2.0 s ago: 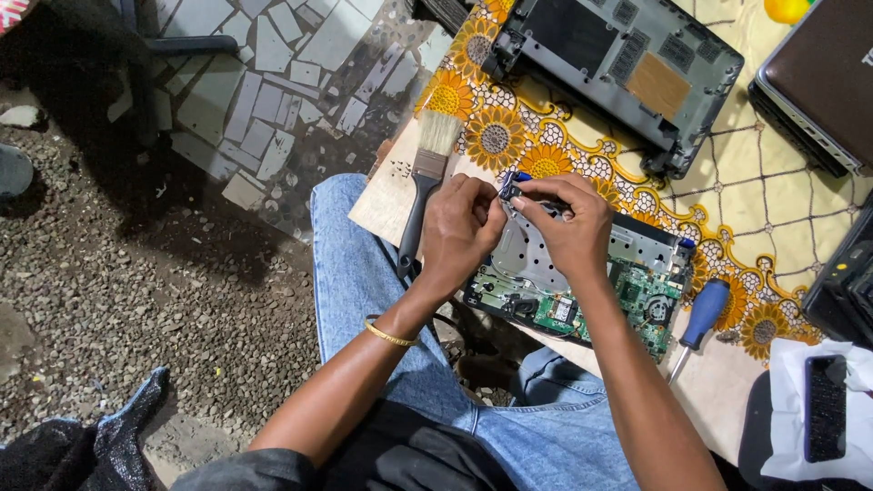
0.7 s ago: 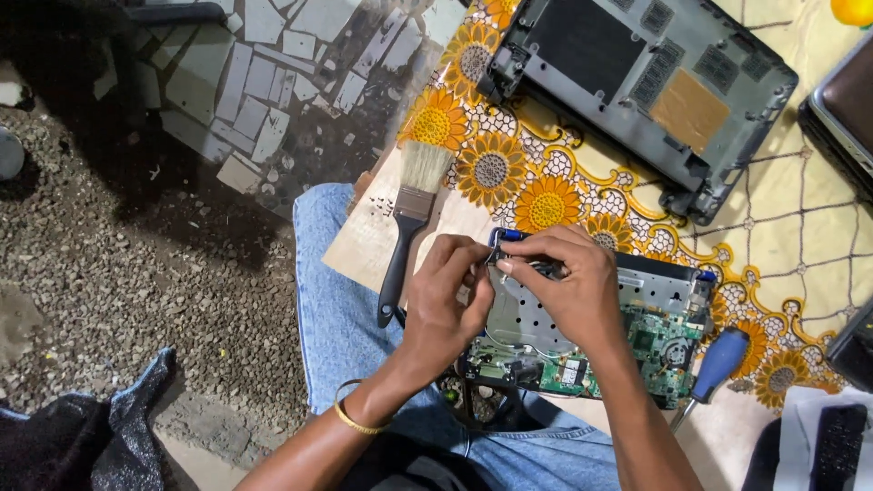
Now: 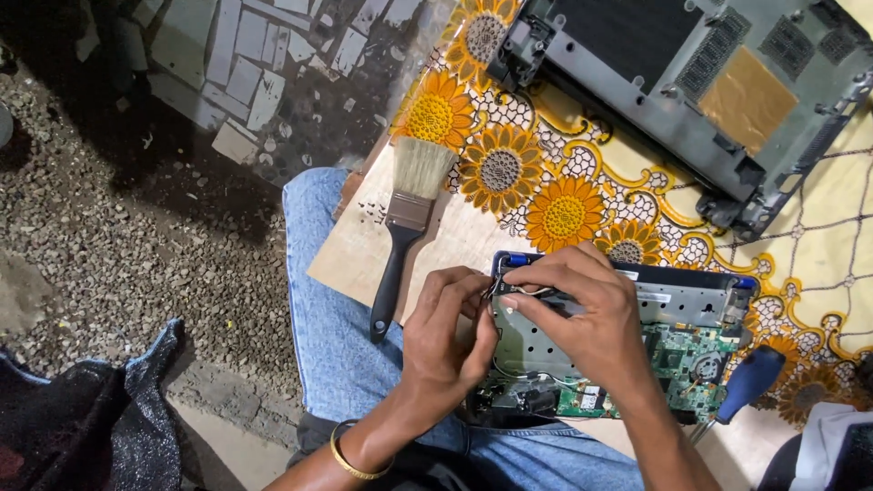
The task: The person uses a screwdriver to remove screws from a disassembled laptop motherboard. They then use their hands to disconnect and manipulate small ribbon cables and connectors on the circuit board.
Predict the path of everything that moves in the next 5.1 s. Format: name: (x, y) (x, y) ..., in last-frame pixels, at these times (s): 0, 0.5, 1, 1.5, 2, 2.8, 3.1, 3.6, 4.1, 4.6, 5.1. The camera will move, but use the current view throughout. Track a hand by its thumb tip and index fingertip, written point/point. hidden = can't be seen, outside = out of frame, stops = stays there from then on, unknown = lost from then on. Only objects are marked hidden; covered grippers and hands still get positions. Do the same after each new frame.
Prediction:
open laptop chassis with green motherboard: (610, 342) (610, 344) (608, 351) (607, 349) (608, 348) (609, 350) (610, 354) (608, 365) (610, 354) (614, 362) (618, 377)
thin black cable with white connector: (510, 289) (501, 290) (499, 293) (500, 291) (500, 291) (503, 291) (506, 291) (529, 302) (532, 298) (551, 303) (550, 304)
left hand: (486, 308)/(487, 282) (488, 309)/(494, 278) (493, 306)/(493, 280) (492, 306)/(496, 289) (490, 304)/(495, 287) (487, 306)/(499, 291) (483, 308)/(487, 278) (486, 322)/(508, 294) (501, 272)/(505, 267) (507, 295)/(516, 283) (520, 304)/(518, 299)
right hand: (504, 302)/(510, 279) (507, 298)/(504, 277) (502, 299)/(499, 283) (518, 292)/(505, 282) (511, 294)/(501, 280) (516, 296)/(506, 287) (516, 297)/(509, 277) (540, 309)/(541, 286) (570, 323)/(568, 318) (582, 310)/(580, 308) (592, 307)/(596, 300)

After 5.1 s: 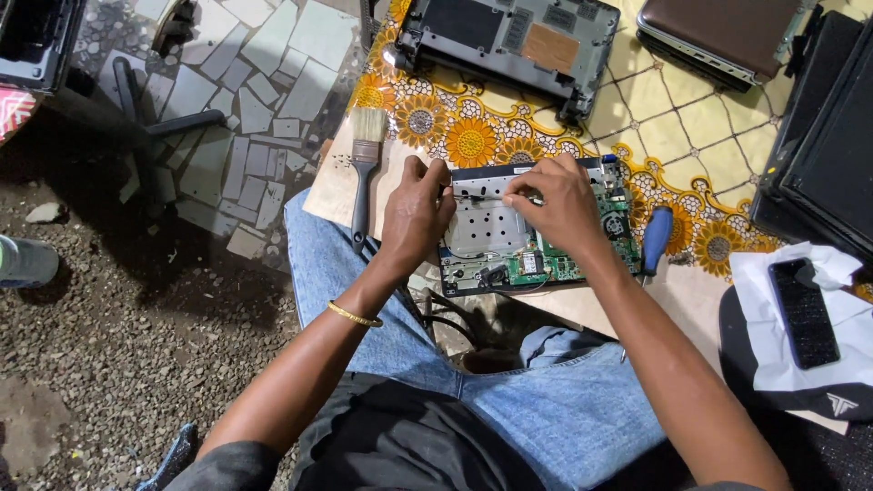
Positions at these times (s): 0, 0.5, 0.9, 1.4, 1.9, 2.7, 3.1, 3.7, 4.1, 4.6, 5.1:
thin black cable with white connector: (477, 198) (487, 198) (484, 200) (488, 198) (484, 197) (486, 196) (487, 197) (487, 195) (489, 200) (513, 196) (527, 193)
left hand: (451, 193)/(446, 184) (447, 189)/(446, 184) (422, 165)/(432, 156) (453, 163)/(460, 158) (427, 203)/(436, 188) (437, 197)/(444, 184) (407, 190)/(421, 171) (430, 178)/(435, 174) (435, 201)/(439, 192) (491, 186)/(498, 174) (521, 193)/(523, 191)
right hand: (513, 201)/(513, 195) (581, 199)/(583, 193) (560, 208)/(563, 200) (545, 207)/(550, 196) (540, 195)/(543, 194) (534, 193)/(539, 193) (537, 195)/(543, 192) (541, 190)/(545, 186) (542, 186)/(546, 181) (542, 190)/(541, 182) (543, 195)/(547, 185)

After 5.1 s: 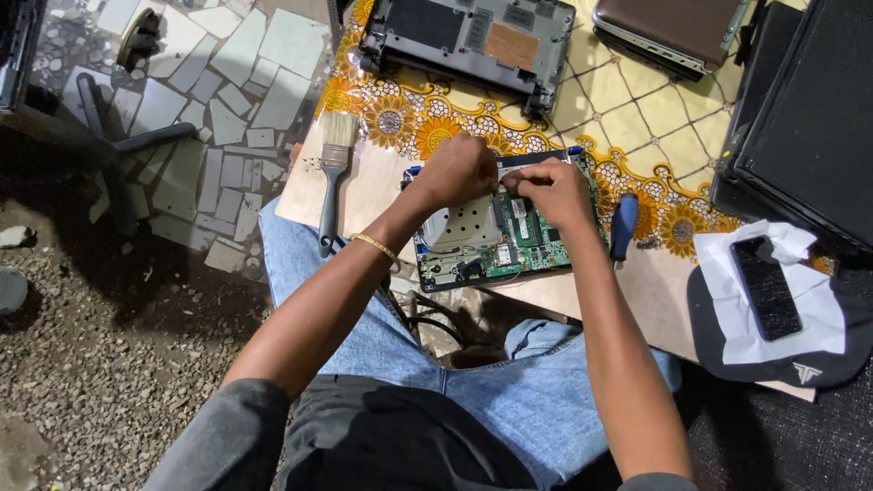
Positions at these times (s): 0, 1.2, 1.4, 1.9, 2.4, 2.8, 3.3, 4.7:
thin black cable with white connector: (498, 187) (501, 191) (504, 190) (505, 190) (503, 190) (508, 188) (487, 185) (460, 187)
left hand: (492, 188)/(495, 186) (495, 191)/(489, 189) (499, 181)/(493, 185) (497, 190)/(497, 191) (496, 188)/(496, 191) (513, 235)/(501, 198) (474, 210)/(480, 174) (405, 204)/(414, 184)

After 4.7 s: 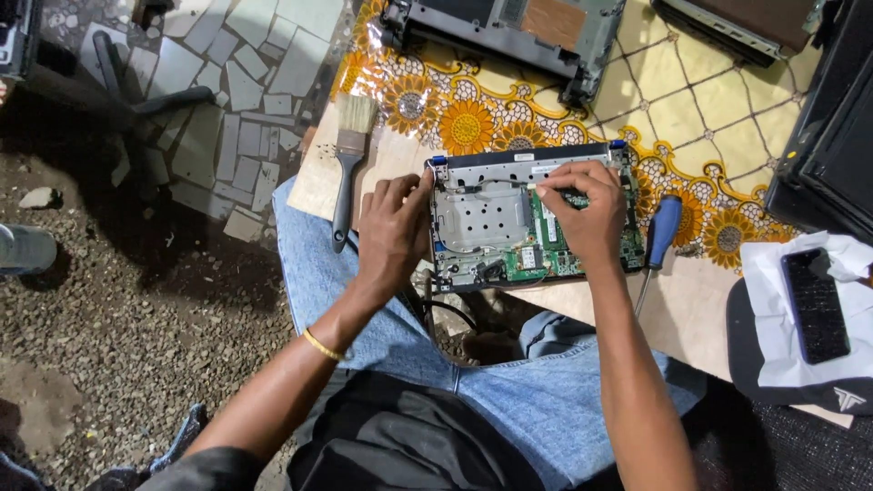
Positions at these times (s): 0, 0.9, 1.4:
left hand: (423, 200)/(434, 179) (419, 195)/(428, 174) (402, 235)/(412, 218)
right hand: (539, 183)/(542, 184) (544, 188)/(548, 188) (582, 178)/(582, 180)

